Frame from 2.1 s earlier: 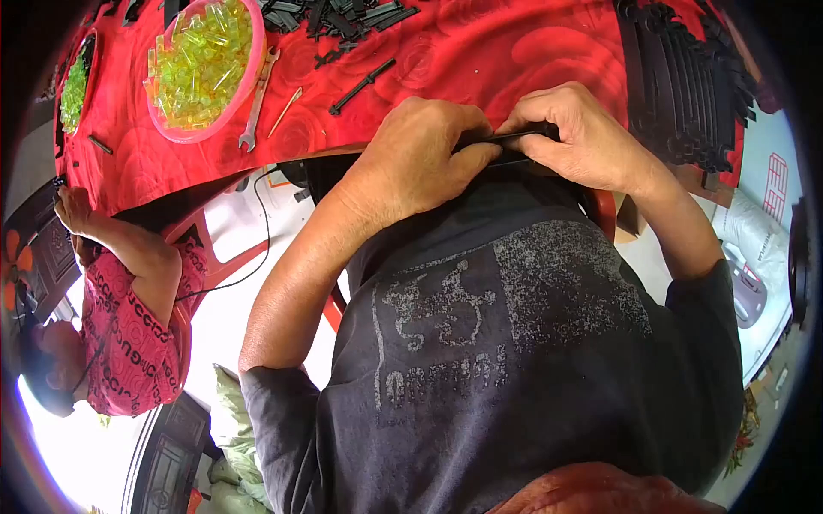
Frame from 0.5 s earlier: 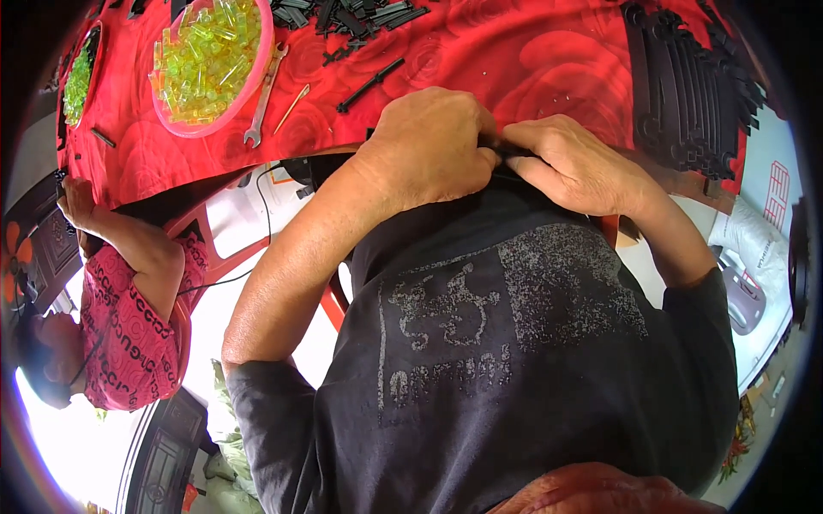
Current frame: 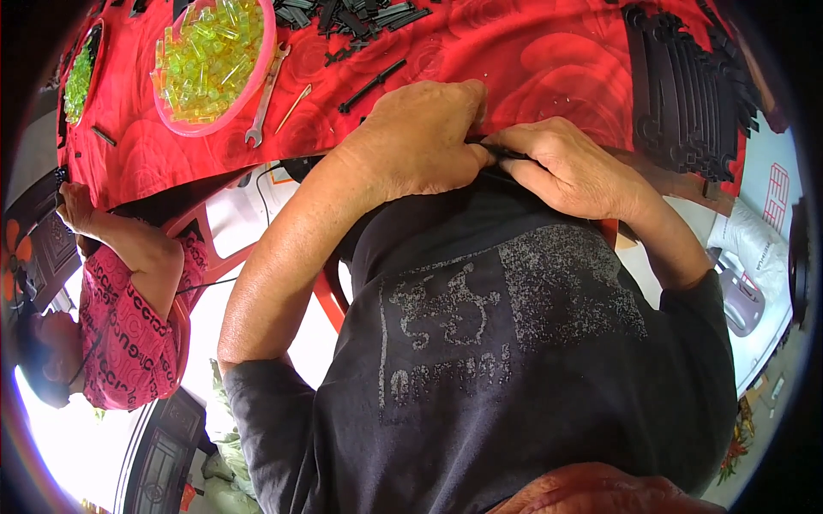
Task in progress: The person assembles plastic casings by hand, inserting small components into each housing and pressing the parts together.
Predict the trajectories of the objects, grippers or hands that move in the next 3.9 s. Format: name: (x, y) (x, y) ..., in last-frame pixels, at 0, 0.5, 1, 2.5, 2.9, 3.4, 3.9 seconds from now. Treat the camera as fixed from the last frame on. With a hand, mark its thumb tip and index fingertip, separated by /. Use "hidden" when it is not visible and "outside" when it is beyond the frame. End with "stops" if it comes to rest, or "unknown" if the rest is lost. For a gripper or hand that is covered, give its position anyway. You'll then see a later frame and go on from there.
long black plastic casing: (486, 148) (484, 146) (472, 111) (469, 81) (484, 88) (494, 95) (502, 98)
left hand: (476, 155)/(465, 121) (477, 155)/(473, 117) (446, 99)/(438, 41) (463, 86)/(452, 80) (484, 116)/(475, 102) (493, 124)/(492, 128) (502, 118)/(500, 126)
right hand: (507, 163)/(488, 150) (503, 166)/(487, 154) (500, 126)/(487, 114) (527, 29)/(498, 12) (515, 11)/outside (521, 24)/outside (528, 38)/outside

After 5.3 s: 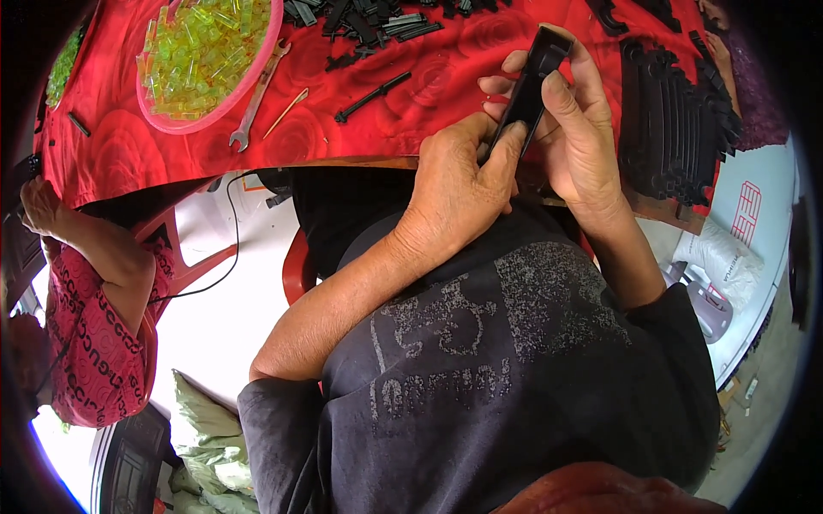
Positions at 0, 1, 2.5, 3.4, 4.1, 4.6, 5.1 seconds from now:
long black plastic casing: (517, 123) (529, 131) (524, 125) (508, 107) (502, 130) (496, 142) (482, 136)
thin black rod tool: (373, 96) (373, 96) (373, 96) (387, 92) (402, 93) (453, 114) (452, 135)
left hand: (519, 129)/(509, 152) (527, 147)/(519, 153) (523, 173)/(483, 148) (370, 91)/(364, 82) (385, 108)/(376, 98) (443, 117)/(438, 105) (426, 151)/(425, 142)
right hand: (558, 76)/(539, 31) (576, 85)/(556, 35) (571, 54)/(553, 22) (517, 104)/(491, 81) (513, 142)/(491, 108) (513, 150)/(505, 142) (513, 134)/(523, 120)

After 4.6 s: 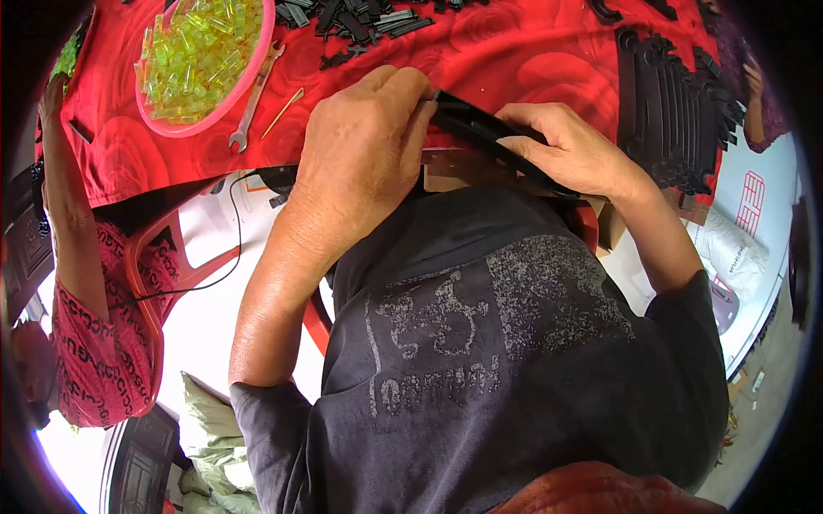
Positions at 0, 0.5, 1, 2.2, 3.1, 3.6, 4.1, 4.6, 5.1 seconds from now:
long black plastic casing: (484, 131) (469, 126) (466, 118) hidden (458, 115) (458, 114) (455, 117) (446, 112) (448, 113)
thin black rod tool: (435, 103) (436, 125) (432, 123) (441, 116) (442, 119) (438, 122) (438, 123) (430, 118) (432, 120)
left hand: (425, 106)/(419, 95) (411, 142)/(409, 133) (417, 127)/(410, 118) (425, 116)/(405, 113) (422, 121)/(411, 115) (425, 123)/(406, 124) (419, 132)/(409, 125) (425, 116)/(395, 124) (427, 112)/(395, 122)
right hand: (501, 138)/(493, 131) (500, 122)/(510, 107) (501, 131)/(508, 108) unknown

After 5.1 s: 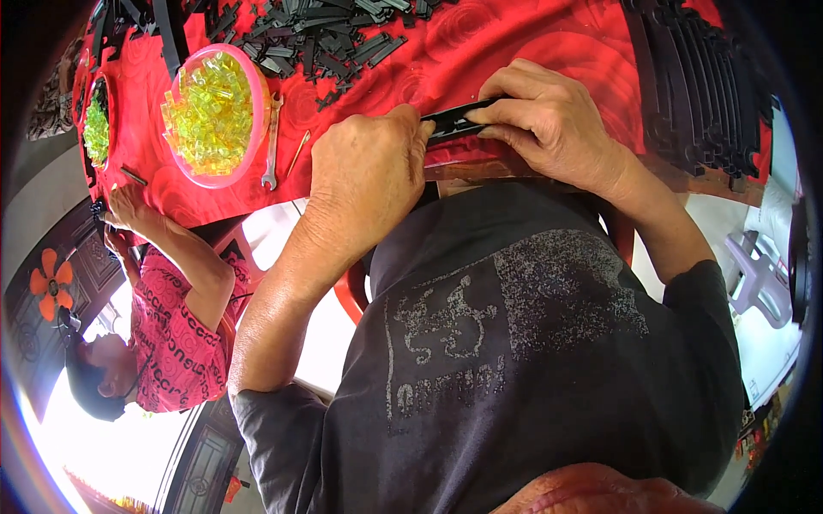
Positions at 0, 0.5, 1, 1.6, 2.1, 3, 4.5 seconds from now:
thin black rod tool: (437, 132) (439, 133) (438, 134) (437, 130) (439, 130) (443, 131) (422, 122)

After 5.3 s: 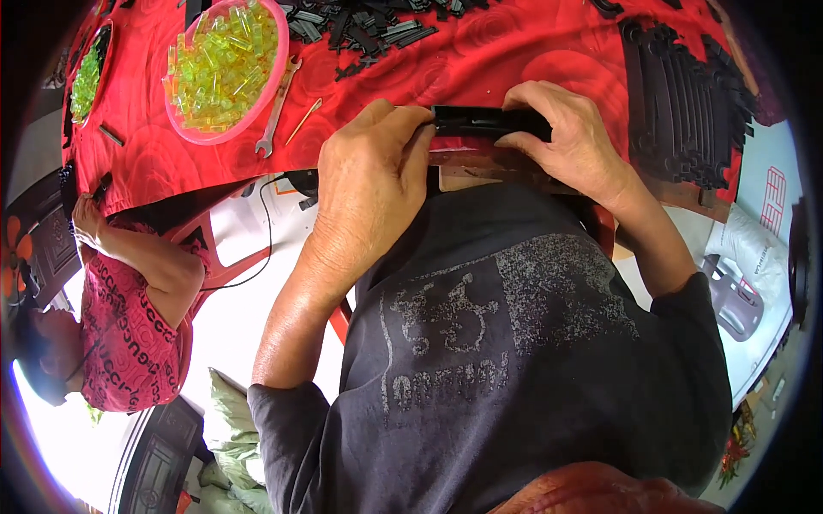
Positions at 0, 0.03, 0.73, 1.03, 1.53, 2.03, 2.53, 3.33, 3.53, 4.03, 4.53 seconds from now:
thin black rod tool: (437, 122) (439, 122) (437, 118) (448, 118) (449, 120) (451, 122) (457, 126) (458, 125) (458, 124) (459, 128) (449, 136)
left hand: (425, 133)/(422, 121) (427, 133)/(424, 120) (413, 127)/(402, 122) (426, 122)/(417, 113) (438, 121)/(415, 119) (442, 123)/(418, 122) (435, 129)/(417, 130) unknown
right hand: (504, 137)/(512, 104) (503, 137)/(512, 103) (503, 138)/(504, 118) (501, 140)/(499, 119) (500, 140)/(496, 121) (500, 140)/(496, 123) stops

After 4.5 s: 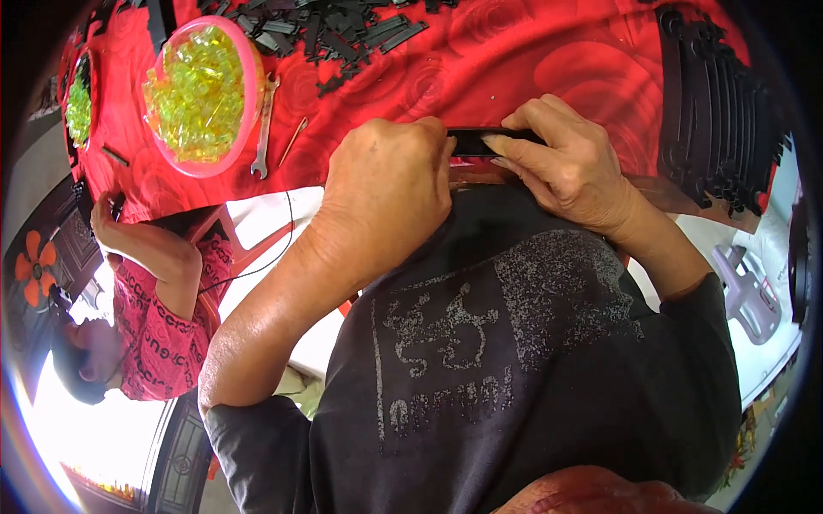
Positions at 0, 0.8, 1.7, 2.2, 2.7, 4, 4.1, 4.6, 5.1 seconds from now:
long black plastic casing: (481, 143) (485, 128) (522, 91) (493, 92) (480, 100) (483, 119) (482, 119) (480, 122) (475, 122)
thin black rod tool: (443, 156) (423, 175) (441, 161) (431, 157) (438, 158) hidden hidden hidden hidden
left hand: (442, 146)/(424, 156) (411, 184)/(400, 192) (435, 175)/(430, 171) (425, 174)/(422, 164) (427, 170)/(416, 174) (438, 160)/(415, 169) (434, 162)/(417, 168) (423, 178)/(418, 170) (426, 177)/(419, 171)
right hand: (507, 161)/(499, 140) (511, 148)/(487, 127) (522, 82)/(534, 61) (512, 122)/(501, 66) (514, 100)/(509, 81) (510, 119)/(508, 107) (510, 118)/(509, 106) (506, 119)/(508, 109) (502, 119)/(505, 108)

